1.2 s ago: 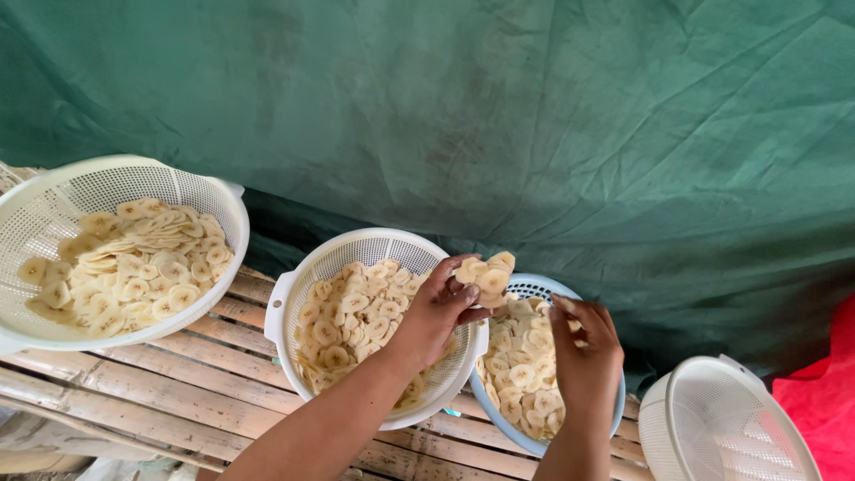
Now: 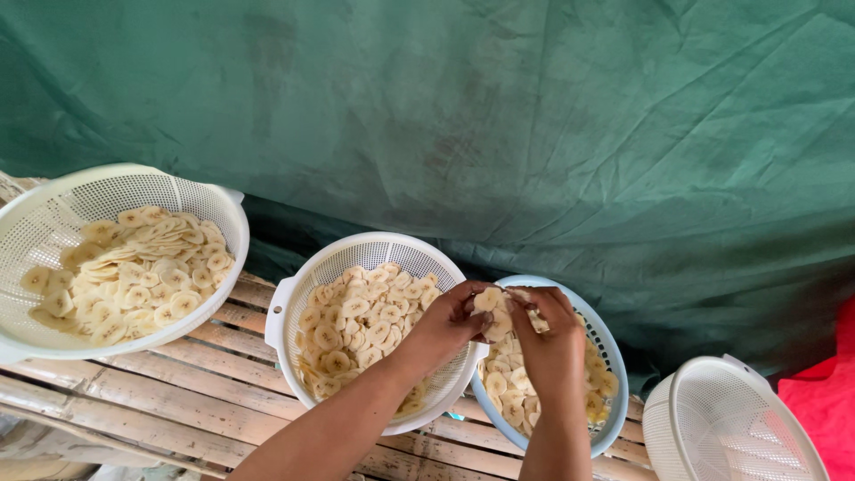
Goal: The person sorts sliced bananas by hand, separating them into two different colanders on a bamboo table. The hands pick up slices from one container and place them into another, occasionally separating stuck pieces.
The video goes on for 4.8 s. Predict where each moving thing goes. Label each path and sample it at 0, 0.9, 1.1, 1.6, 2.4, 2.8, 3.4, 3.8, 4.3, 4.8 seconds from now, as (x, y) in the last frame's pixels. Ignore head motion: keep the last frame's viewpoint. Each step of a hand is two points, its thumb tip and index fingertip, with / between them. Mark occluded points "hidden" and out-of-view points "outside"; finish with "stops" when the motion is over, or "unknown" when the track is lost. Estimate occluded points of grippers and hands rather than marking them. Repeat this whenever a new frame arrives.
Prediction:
clump of banana slices: (493, 311) (501, 314) (496, 315) (493, 310) (485, 291) (486, 292) (486, 287) (485, 292) (491, 303) (495, 318)
left hand: (491, 315)/(499, 294) (491, 320)/(499, 301) (488, 310)/(497, 299) (480, 296)/(490, 297) (470, 287)/(472, 285) (470, 289)/(475, 285) (469, 292)/(475, 283) (471, 290)/(473, 283) (477, 297)/(483, 293) (490, 308)/(495, 308)
right hand: (512, 304)/(514, 291) (522, 303)/(526, 297) (520, 304)/(523, 297) (553, 308)/(551, 311) (516, 319)/(529, 304) (489, 318)/(499, 307) (485, 312)/(498, 303) (545, 315)/(551, 307) (514, 325)/(524, 318) (515, 306)/(521, 295)

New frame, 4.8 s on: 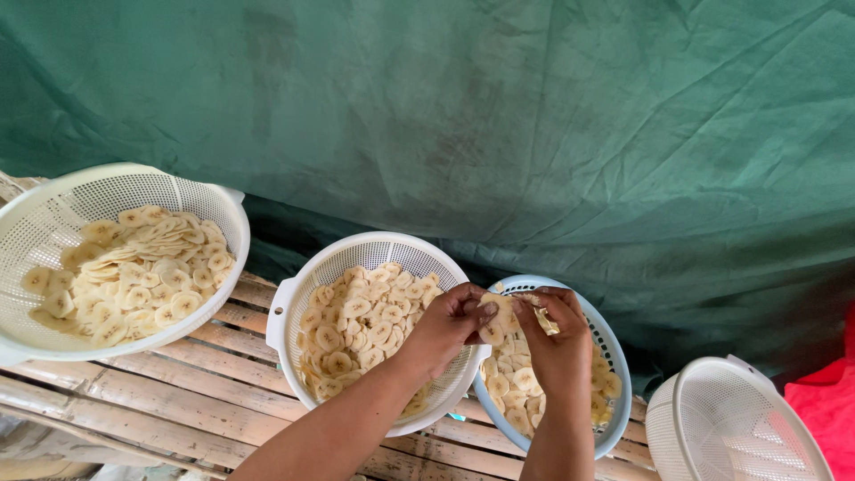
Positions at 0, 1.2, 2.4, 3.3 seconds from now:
left hand: (491, 308)/(496, 307) (481, 297)/(487, 304) (475, 295)/(486, 299) (493, 313)/(495, 302)
right hand: (516, 305)/(522, 295) (502, 310)/(502, 296) (544, 304)/(553, 295) (510, 314)/(520, 298)

